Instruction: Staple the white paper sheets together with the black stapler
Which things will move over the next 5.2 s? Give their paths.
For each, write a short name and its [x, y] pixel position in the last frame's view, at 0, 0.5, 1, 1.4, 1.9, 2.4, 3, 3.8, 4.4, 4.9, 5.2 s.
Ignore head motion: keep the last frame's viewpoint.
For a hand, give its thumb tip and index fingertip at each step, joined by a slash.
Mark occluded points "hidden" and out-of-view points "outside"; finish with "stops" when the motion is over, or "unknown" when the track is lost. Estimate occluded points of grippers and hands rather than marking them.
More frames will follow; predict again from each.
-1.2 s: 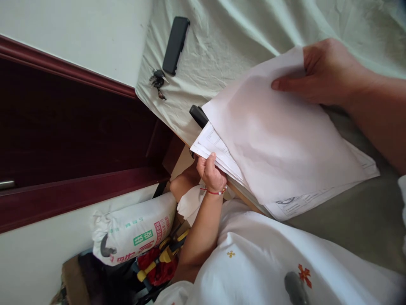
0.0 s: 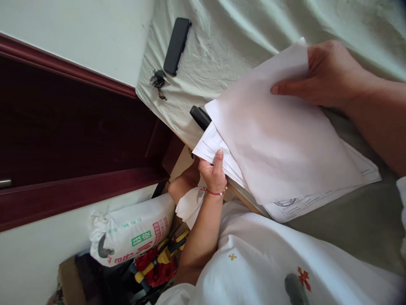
stack of white paper sheets: [284, 137] [285, 137] [284, 136] [285, 138] [283, 136] [282, 136] [281, 136] [273, 134] [285, 147] [292, 156] [292, 156]
left hand: [221, 149]/[214, 140] [212, 149]/[211, 139] [213, 149]/[212, 140] [212, 149]/[212, 140] [214, 150]/[210, 141] [215, 149]/[211, 139] [210, 150]/[211, 140] [212, 147]/[211, 138] [209, 148]/[213, 140] [219, 148]/[213, 139] [223, 148]/[216, 139]
right hand: [277, 91]/[276, 84] [278, 92]/[281, 86] [281, 89]/[281, 82] [282, 86]/[282, 83] [283, 83]/[280, 77] [283, 82]/[283, 79] [280, 84]/[279, 77] [277, 93]/[276, 85] [271, 105]/[278, 102] [270, 110]/[275, 107] [269, 109]/[273, 106]

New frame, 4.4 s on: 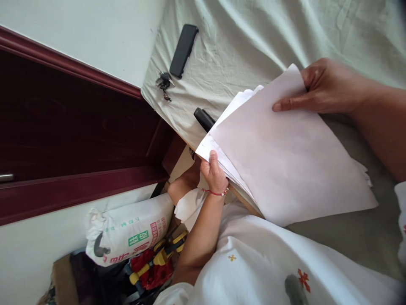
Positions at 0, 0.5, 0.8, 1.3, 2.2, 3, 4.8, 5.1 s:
stack of white paper sheets: [285, 151] [293, 160] [292, 160] [288, 156] [219, 129] [262, 110] hidden [248, 98]
left hand: [211, 150]/[215, 143] [221, 150]/[215, 142] [224, 150]/[218, 142] [226, 151]/[218, 141] [185, 149]/[190, 146] [201, 153]/[193, 145] unknown
right hand: [273, 110]/[279, 107] [272, 115]/[276, 112] [271, 114]/[275, 112] [269, 111]/[265, 91] [282, 108]/[268, 111] [295, 100]/[282, 77] unknown

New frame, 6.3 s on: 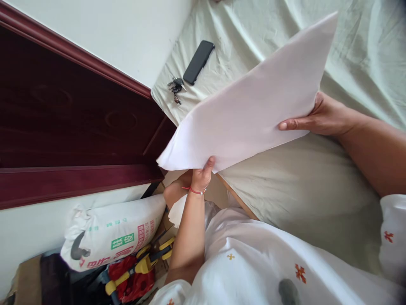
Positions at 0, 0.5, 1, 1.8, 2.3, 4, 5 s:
stack of white paper sheets: [251, 112] [258, 112] [257, 103] [255, 161] [286, 168] [297, 162] [296, 159]
left hand: [214, 160]/[211, 149] [207, 160]/[203, 147] [208, 160]/[202, 146] [207, 171]/[208, 159] [234, 167]/[238, 162] [222, 142]/[212, 137] [218, 140]/[218, 129]
right hand: [281, 129]/[274, 117] [283, 132]/[277, 116] [277, 130]/[273, 113] [322, 59]/[283, 94] [283, 129]/[272, 133] unknown

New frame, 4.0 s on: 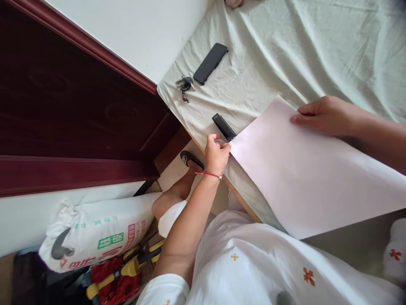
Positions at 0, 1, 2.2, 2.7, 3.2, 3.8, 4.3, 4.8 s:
stack of white paper sheets: [304, 168] [303, 165] [297, 136] [292, 156] [297, 154] [298, 162] stops
left hand: [231, 143]/[221, 138] [228, 141]/[229, 130] [225, 148]/[225, 144] [244, 159]/[238, 171] unknown

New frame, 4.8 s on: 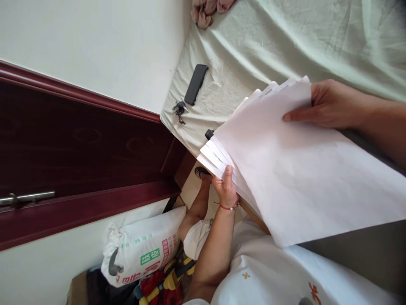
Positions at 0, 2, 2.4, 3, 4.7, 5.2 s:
stack of white paper sheets: [297, 163] [296, 166] [287, 160] [225, 111] [253, 124] [264, 115]
left hand: [229, 166]/[227, 158] [240, 167]/[243, 175] [236, 165]/[238, 164] [198, 150]/[209, 139] [225, 178]/[218, 170] unknown

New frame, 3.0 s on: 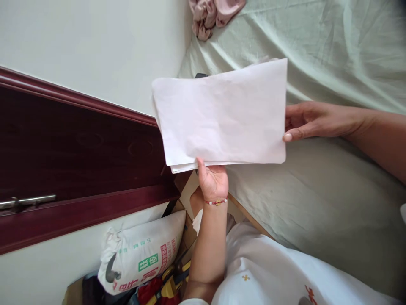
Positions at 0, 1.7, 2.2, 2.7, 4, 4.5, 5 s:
stack of white paper sheets: [222, 119] [249, 130] [258, 122] [235, 129] [306, 175] [301, 166] [300, 165]
left hand: [197, 154]/[208, 144] [224, 181]/[216, 173] unknown
right hand: [284, 138]/[261, 127] [282, 146]/[274, 136] [279, 143]/[269, 127] [294, 93]/[283, 113] [279, 133]/[291, 137] [282, 123]/[286, 130] [282, 122]/[285, 127]

